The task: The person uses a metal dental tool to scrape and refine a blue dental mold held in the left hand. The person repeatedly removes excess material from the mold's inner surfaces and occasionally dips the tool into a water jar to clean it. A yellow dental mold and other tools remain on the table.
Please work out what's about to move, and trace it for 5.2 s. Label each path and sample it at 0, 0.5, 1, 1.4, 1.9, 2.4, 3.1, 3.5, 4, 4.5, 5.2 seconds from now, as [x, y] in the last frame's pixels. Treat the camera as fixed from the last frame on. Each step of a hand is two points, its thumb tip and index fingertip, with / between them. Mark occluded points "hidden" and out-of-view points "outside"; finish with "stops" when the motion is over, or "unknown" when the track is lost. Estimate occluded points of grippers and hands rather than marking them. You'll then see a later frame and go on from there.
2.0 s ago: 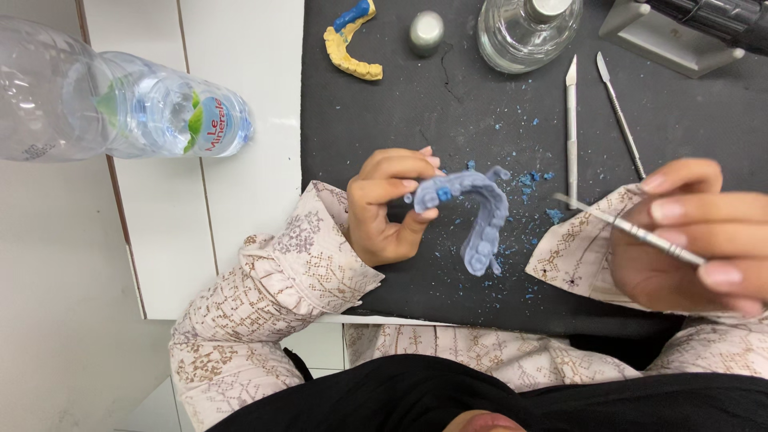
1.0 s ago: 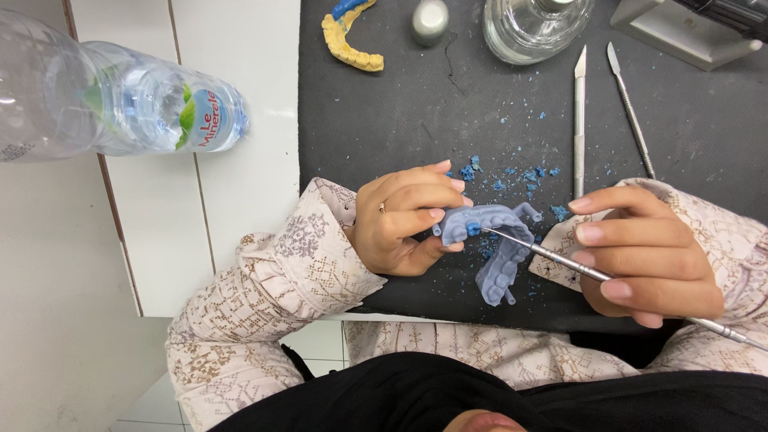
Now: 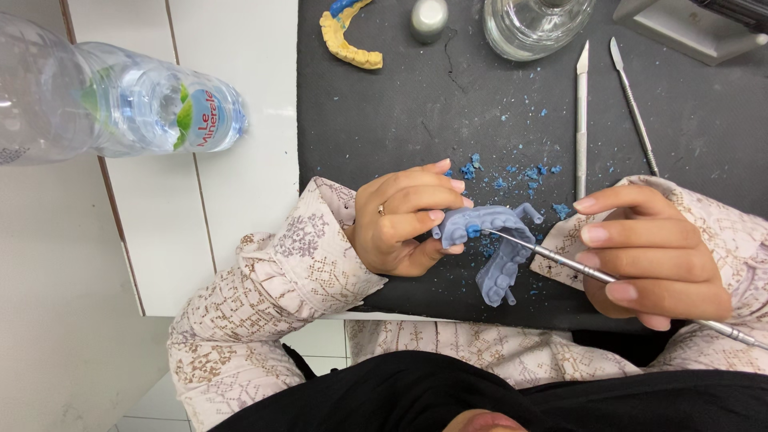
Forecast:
blue dental mold: [506, 228] [503, 217] [500, 206] [498, 198] [502, 169] [496, 163] [489, 156] [488, 156] [492, 160] [500, 180] [502, 194]
thin double-ended metal dental probe: [624, 288] [625, 289] [624, 289] [683, 166] [659, 117] [646, 126] [663, 93] [659, 88] [659, 95] [614, 303] [611, 300]
right hand: [667, 329]/[624, 279] [668, 329]/[628, 281] [673, 328]/[635, 282] [646, 203]/[674, 186] [647, 104]/[646, 117] [647, 114]/[653, 119] [650, 98]/[675, 73] [644, 98]/[671, 70] [649, 108]/[676, 78] [662, 330]/[652, 301] [625, 318]/[625, 296]

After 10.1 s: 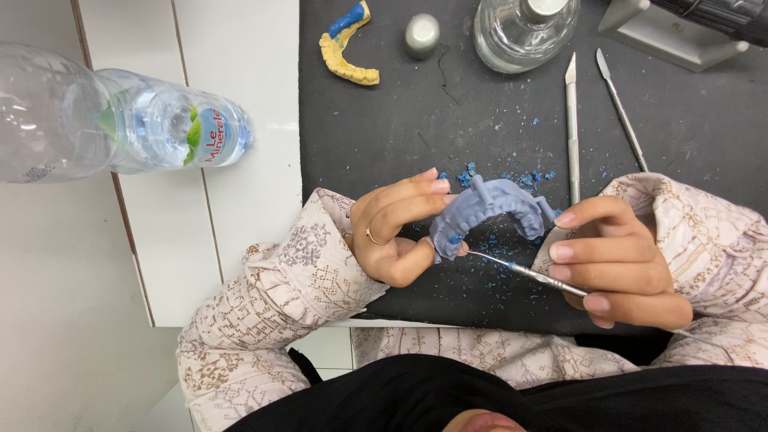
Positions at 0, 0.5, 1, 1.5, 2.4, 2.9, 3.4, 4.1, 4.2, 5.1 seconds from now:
blue dental mold: [490, 199] [489, 199] [482, 194] [464, 205] [430, 153] [431, 145] [451, 140] [473, 176] [478, 184] [469, 186]
thin double-ended metal dental probe: [598, 299] [596, 297] [593, 292] [593, 198] [485, 151] stops
metal craft knife: [572, 132] [572, 132] [572, 132] [572, 132] [572, 132] [572, 170] [558, 185] [578, 301] [583, 323] [552, 306]
left hand: [471, 237]/[432, 237] [472, 235]/[430, 234] [467, 240]/[418, 230] [434, 225]/[408, 196] [395, 173]/[369, 136] [394, 164]/[382, 130] [433, 202]/[409, 188] [473, 237]/[441, 234] [473, 242]/[447, 241] [481, 243]/[454, 249]
right hand: [615, 318]/[613, 295] [622, 320]/[615, 295] [629, 312]/[625, 289] [560, 200]/[602, 206] [506, 172]/[483, 154] [560, 148]/[574, 93] [581, 166]/[561, 164] [519, 280]/[514, 269] [506, 293]/[508, 277] [495, 275]/[503, 267]

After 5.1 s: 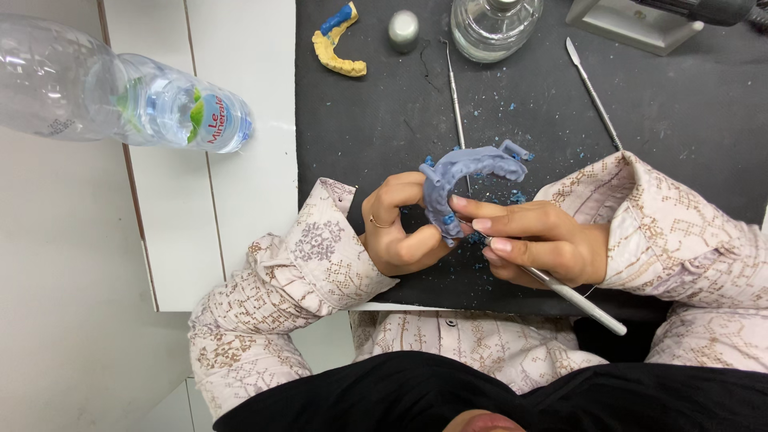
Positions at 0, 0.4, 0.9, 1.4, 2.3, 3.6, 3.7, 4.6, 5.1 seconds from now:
blue dental mold: [458, 166] [466, 152] [457, 166] [463, 168] [465, 169] [465, 171] [465, 171] [466, 170] [472, 152]
metal craft knife: [540, 276] [556, 256] [554, 271] [553, 272] [555, 272] [558, 271] [558, 271] [558, 272] [563, 248]
left hand: [473, 223]/[445, 224] [455, 230]/[442, 209] [454, 225]/[439, 150] [459, 229]/[450, 167] [460, 228]/[450, 168] [463, 229]/[453, 168] [463, 229]/[453, 168] [461, 229]/[451, 165] [446, 202]/[441, 131]
right hand: [488, 253]/[491, 239] [499, 235]/[504, 222] [501, 250]/[494, 230] [501, 258]/[495, 243] [501, 260]/[498, 241] [498, 264]/[498, 243] [498, 263]/[498, 242] [497, 263]/[501, 240] [505, 234]/[512, 221]

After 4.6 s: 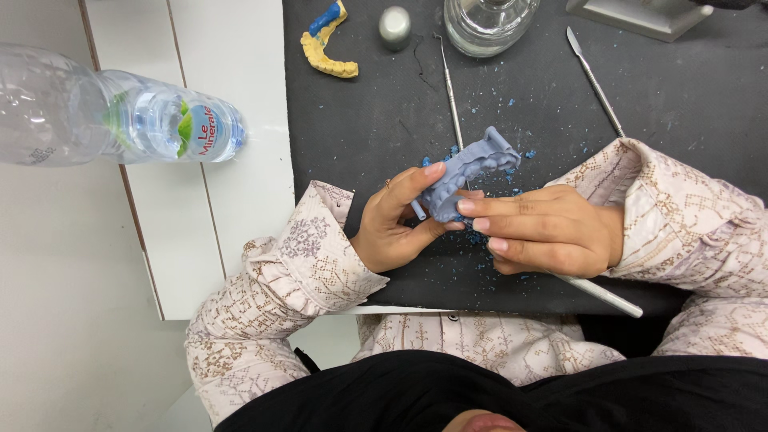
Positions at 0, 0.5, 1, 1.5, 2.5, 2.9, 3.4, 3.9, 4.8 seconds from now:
blue dental mold: [457, 170] [464, 151] [470, 162] [466, 174] stops
metal craft knife: [553, 272] [558, 248] [533, 267] [531, 257] stops
left hand: [456, 230]/[441, 166] [439, 203]/[432, 131] [429, 195]/[439, 142] [435, 203]/[451, 151] stops
right hand: [493, 263]/[494, 242] [501, 233]/[506, 221] [484, 246]/[492, 248] [480, 241]/[489, 236] stops

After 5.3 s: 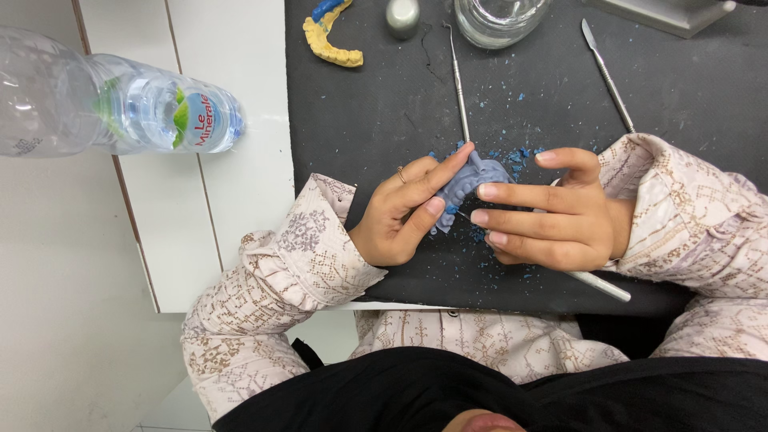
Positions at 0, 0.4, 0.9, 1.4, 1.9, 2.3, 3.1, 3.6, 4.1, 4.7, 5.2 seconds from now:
blue dental mold: [472, 175] [472, 174] [479, 164] [478, 165] [473, 152] [475, 145] [452, 123] [410, 171] [417, 195] stops
metal craft knife: [544, 257] [543, 256] [574, 258] [561, 257] [582, 243] [553, 261] [549, 253] [545, 261] [542, 266] [543, 263] [549, 263]
left hand: [440, 202]/[462, 151] [441, 200]/[461, 151] [435, 172]/[479, 149] [437, 170]/[482, 149] [434, 173]/[460, 130] [440, 188]/[443, 126] [442, 181]/[433, 148] [448, 200]/[421, 177] [449, 213]/[436, 174] [451, 214]/[433, 174] [452, 217]/[434, 167]
right hand: [490, 241]/[500, 237] [489, 243]/[499, 236] [520, 256]/[541, 238] [520, 244]/[544, 254] [525, 215]/[541, 214] [491, 244]/[505, 231] [493, 230]/[504, 220] [492, 244]/[500, 232] [491, 249]/[495, 232] stops

